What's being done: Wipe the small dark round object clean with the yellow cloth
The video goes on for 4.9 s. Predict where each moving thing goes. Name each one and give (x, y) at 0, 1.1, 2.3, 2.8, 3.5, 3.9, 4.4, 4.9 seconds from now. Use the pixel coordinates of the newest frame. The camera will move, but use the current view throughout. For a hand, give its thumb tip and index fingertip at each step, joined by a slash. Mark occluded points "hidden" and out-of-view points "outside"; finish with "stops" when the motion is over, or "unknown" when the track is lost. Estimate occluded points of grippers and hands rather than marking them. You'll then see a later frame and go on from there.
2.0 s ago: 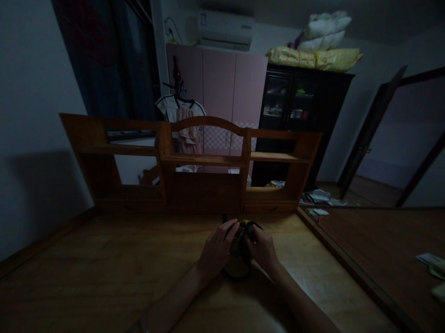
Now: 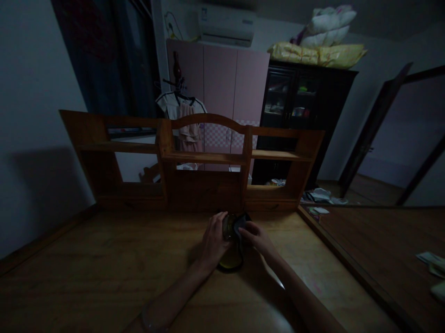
small dark round object: (229, 228) (238, 233) (236, 235) (241, 236) (235, 234) (237, 235) stops
yellow cloth with dark edging: (232, 256) (218, 226) (233, 260) (243, 259) (236, 260) (235, 264) (239, 265) (240, 265)
left hand: (232, 234)/(228, 214) (235, 240)/(244, 227) (231, 240)/(239, 220) (240, 248)/(242, 221) (238, 242)/(236, 218) (238, 245)/(239, 220) (236, 248)/(240, 220) (240, 252)/(241, 222)
right hand: (240, 229)/(240, 227) (244, 240)/(242, 214) (243, 233)/(240, 220) (251, 233)/(243, 218) (246, 226)/(243, 221) (245, 231)/(240, 219) (247, 231)/(241, 220) (247, 232)/(241, 223)

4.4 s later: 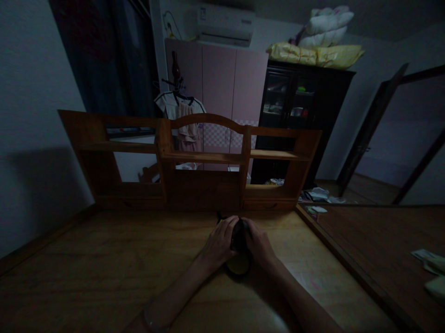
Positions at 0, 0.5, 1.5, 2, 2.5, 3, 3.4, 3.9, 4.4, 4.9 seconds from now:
right hand: (246, 230)/(240, 219) (246, 230)/(240, 221) (242, 234)/(241, 221) (244, 230)/(245, 210) (244, 233)/(243, 212) (243, 231)/(239, 219) (244, 233)/(239, 219) (244, 232)/(238, 220) stops

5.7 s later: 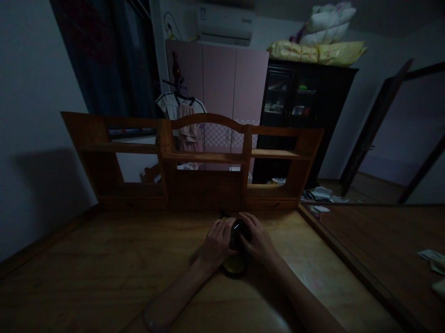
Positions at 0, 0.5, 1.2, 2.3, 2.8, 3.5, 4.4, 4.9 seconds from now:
yellow cloth with dark edging: (235, 262) (234, 261) (233, 258) (232, 259) (242, 254) (239, 256) stops
right hand: (243, 233)/(241, 215) (242, 234)/(238, 230) (242, 234)/(237, 224) (246, 233)/(241, 223) (250, 228)/(244, 221) (247, 230)/(244, 224) (244, 231)/(240, 216) (246, 229)/(240, 217)

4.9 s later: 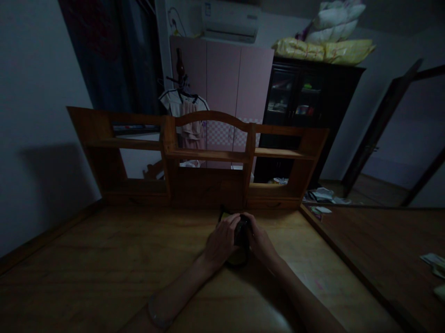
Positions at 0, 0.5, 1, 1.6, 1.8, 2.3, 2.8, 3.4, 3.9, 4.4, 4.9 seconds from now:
left hand: (245, 243)/(240, 218) (241, 243)/(245, 218) (242, 246)/(245, 220) (242, 243)/(242, 218) (241, 244)/(242, 218) (237, 244)/(242, 219) stops
right hand: (248, 227)/(243, 215) (253, 225)/(248, 219) (251, 229)/(246, 221) (245, 229)/(240, 217) (245, 228)/(240, 219) (247, 229)/(243, 227) (247, 230)/(243, 224) stops

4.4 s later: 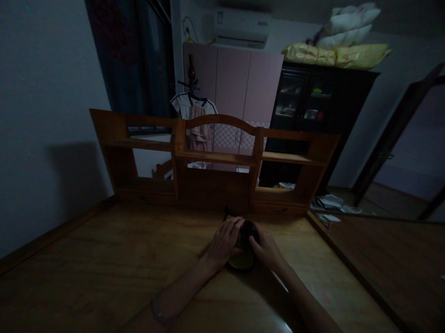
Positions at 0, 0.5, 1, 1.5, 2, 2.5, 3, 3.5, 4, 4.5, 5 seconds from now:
yellow cloth with dark edging: (241, 260) (239, 259) (245, 256) (245, 258) (245, 260) (230, 222) (231, 222) (231, 222) (231, 222) (231, 222) (241, 256)
left hand: (242, 247)/(246, 221) (243, 246)/(248, 223) (244, 245)/(255, 224) (246, 250)/(253, 226) (244, 247)/(253, 227) (243, 243)/(258, 238) (243, 242)/(257, 236) (242, 243)/(258, 236) (244, 243)/(259, 237) (243, 242)/(259, 237) (241, 239)/(257, 233)

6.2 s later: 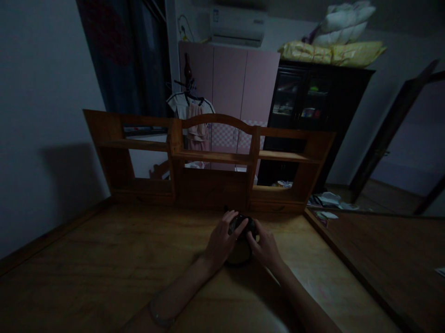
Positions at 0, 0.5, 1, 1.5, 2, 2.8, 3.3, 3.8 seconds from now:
small dark round object: (241, 228) (241, 229) (243, 232) stops
yellow cloth with dark edging: (239, 253) (239, 254) (238, 256) (239, 256) (239, 256) (239, 255) (240, 256) (229, 222)
left hand: (234, 231)/(247, 221) (236, 235)/(248, 226) (239, 237)/(255, 232) (236, 243)/(248, 220) (238, 244)/(247, 220) (237, 245)/(250, 223) stops

